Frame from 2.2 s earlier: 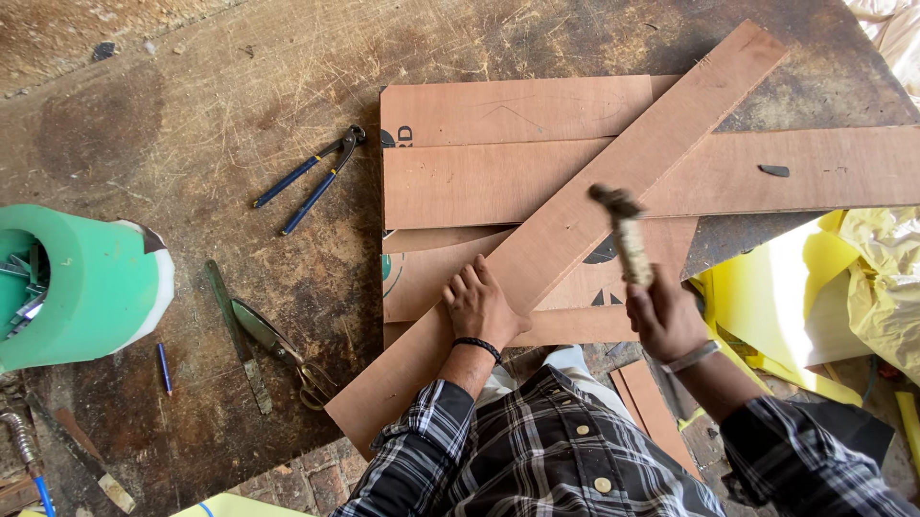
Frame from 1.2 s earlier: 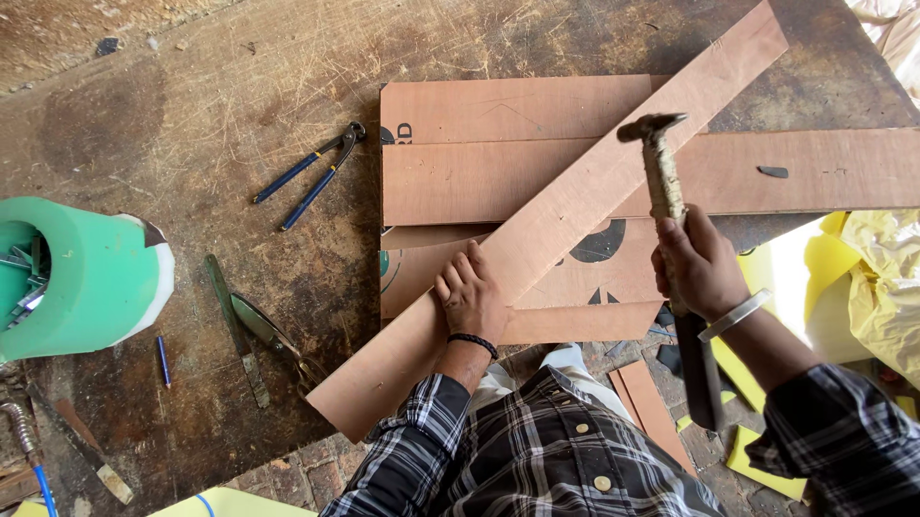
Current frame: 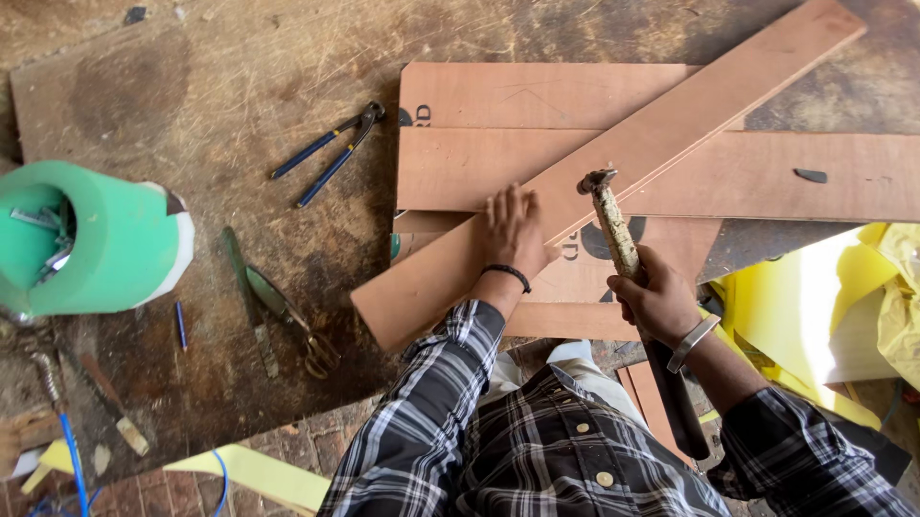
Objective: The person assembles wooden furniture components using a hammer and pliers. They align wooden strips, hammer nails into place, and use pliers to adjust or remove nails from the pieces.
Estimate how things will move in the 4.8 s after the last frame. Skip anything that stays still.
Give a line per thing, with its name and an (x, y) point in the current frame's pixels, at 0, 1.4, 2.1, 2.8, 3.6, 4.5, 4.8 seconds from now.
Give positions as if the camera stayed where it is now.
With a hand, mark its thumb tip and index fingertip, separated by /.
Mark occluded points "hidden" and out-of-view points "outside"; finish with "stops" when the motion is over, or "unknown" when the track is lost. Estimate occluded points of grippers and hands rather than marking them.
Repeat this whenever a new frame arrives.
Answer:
hammer with tape-wrapped handle: (640, 302) (461, 288) (462, 222) (489, 249) (591, 278) (572, 259) (566, 251)
stack of long plywood strips: (611, 169) (592, 161) (597, 164) (592, 162) (568, 116) (567, 98) (567, 98)
left hand: (554, 256)/(523, 190) (386, 261)/(399, 267) (393, 263)/(405, 281) (377, 255)/(396, 263) (345, 234)/(373, 243) (350, 172)/(309, 139) (342, 190)/(316, 174)
right hand: (609, 277)/(618, 268) (437, 241)/(438, 254) (428, 178)/(435, 206) (457, 219)/(461, 229) (554, 285)/(553, 264) (525, 272)/(524, 260) (502, 259)/(502, 253)

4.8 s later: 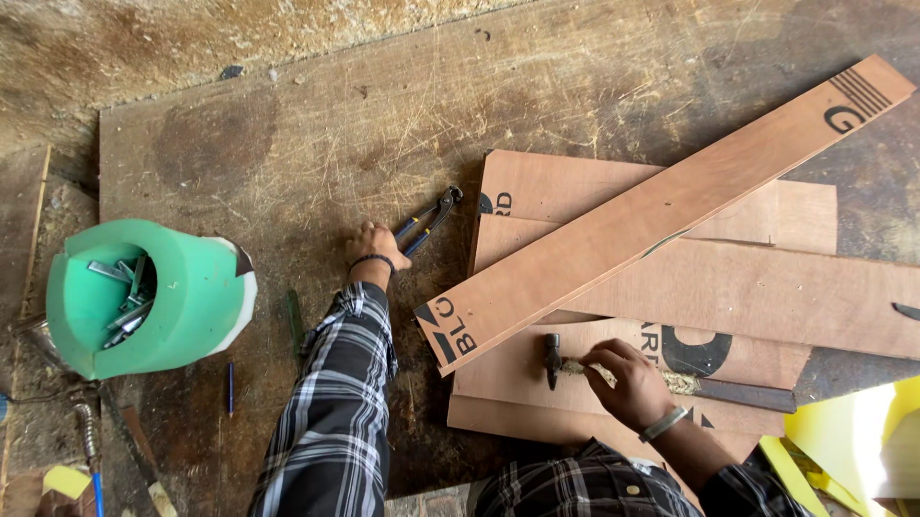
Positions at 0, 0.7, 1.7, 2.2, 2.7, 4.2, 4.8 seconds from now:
hammer with tape-wrapped handle: (664, 381) hidden (644, 374) stops
blue-handled pincers: (417, 227) (482, 326) (471, 298) (476, 299) (515, 234) (737, 135) (732, 153)
stack of long plywood strips: (673, 205) (673, 205) (649, 213) (654, 209) (654, 210) (673, 201) (683, 195)
left hand: (410, 262)/(385, 243) (478, 303)/(504, 302) (441, 303)/(448, 318) (443, 303)/(448, 317) (453, 308)/(451, 327) (644, 269)/(610, 210) (645, 267)/(611, 210)
right hand: (585, 371)/(584, 363) (480, 372)/(469, 327) (467, 322)/(478, 217) (475, 316)/(475, 217) (533, 181)/(528, 178) (750, 116)/(762, 87) (788, 95)/(779, 101)

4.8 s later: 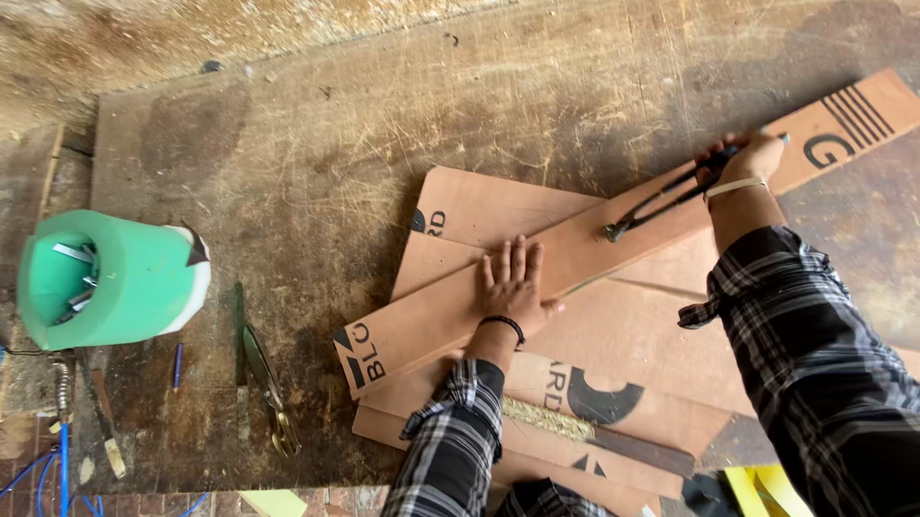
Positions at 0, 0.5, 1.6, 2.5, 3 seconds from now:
blue-handled pincers: (681, 188) (684, 191) (282, 342) (236, 320) (236, 320)
stack of long plywood strips: (630, 227) (629, 226) (501, 297) (557, 316) outside
left hand: (559, 303)/(533, 240) (556, 302)/(531, 238) (277, 375)/(256, 353) (419, 402)/(398, 395) outside
right hand: (745, 131)/(734, 137) (740, 156)/(747, 146) (388, 365)/(390, 358) (470, 389)/(477, 378) outside

